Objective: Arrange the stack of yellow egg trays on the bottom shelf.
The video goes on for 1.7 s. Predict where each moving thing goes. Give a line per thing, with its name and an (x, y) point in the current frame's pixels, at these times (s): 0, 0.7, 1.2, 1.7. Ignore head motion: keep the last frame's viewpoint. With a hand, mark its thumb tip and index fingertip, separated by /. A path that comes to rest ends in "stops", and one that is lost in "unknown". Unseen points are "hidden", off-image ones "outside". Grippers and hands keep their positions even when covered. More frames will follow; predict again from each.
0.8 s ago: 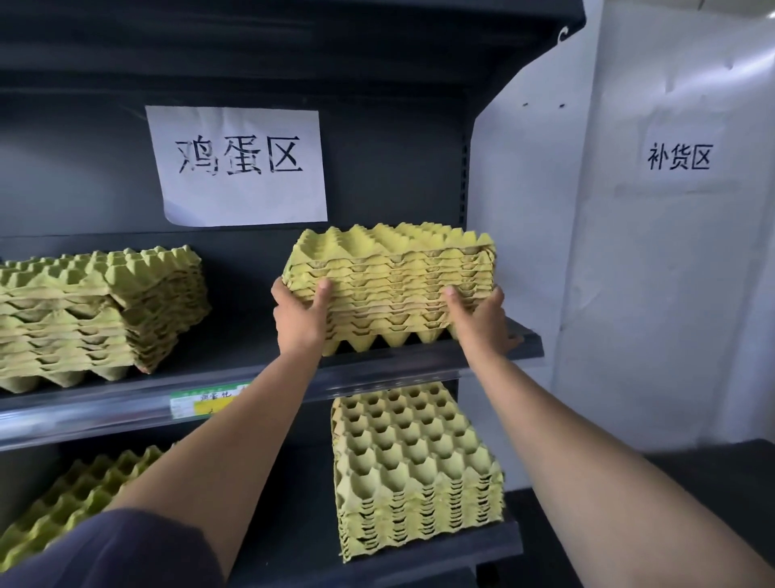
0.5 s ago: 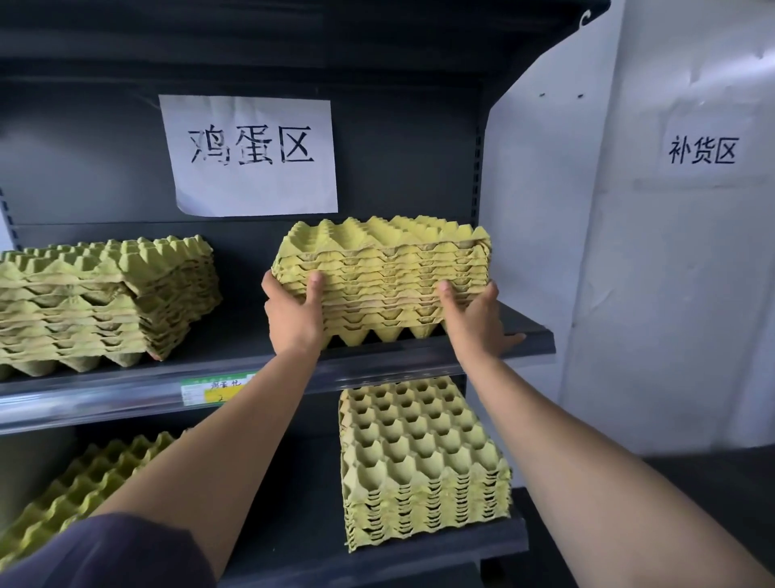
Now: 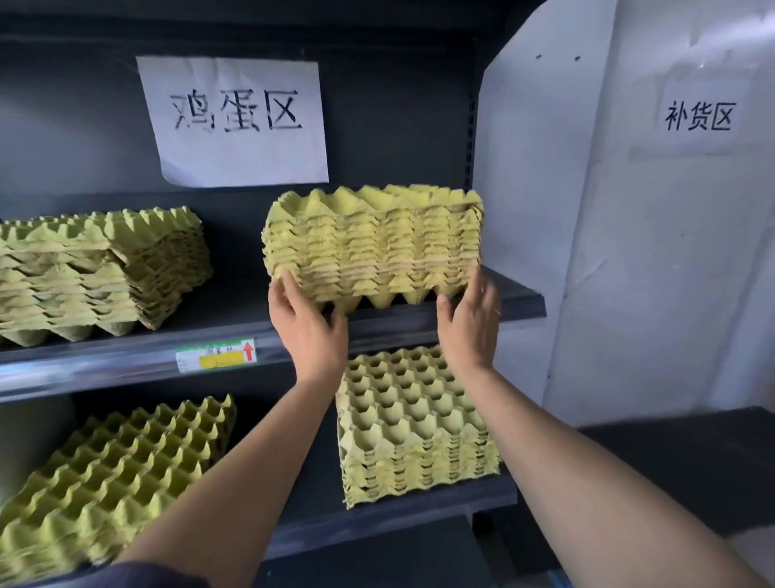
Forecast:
stack of pale yellow egg trays: (414, 423) (409, 422) (388, 425) (390, 423)
left hand: (334, 308)/(282, 268) (369, 439)/(346, 426) (342, 450)/(325, 440) (366, 462)/(362, 431)
right hand: (442, 293)/(476, 265) (471, 420)/(494, 413) (458, 432)/(471, 428) (420, 447)/(425, 436)

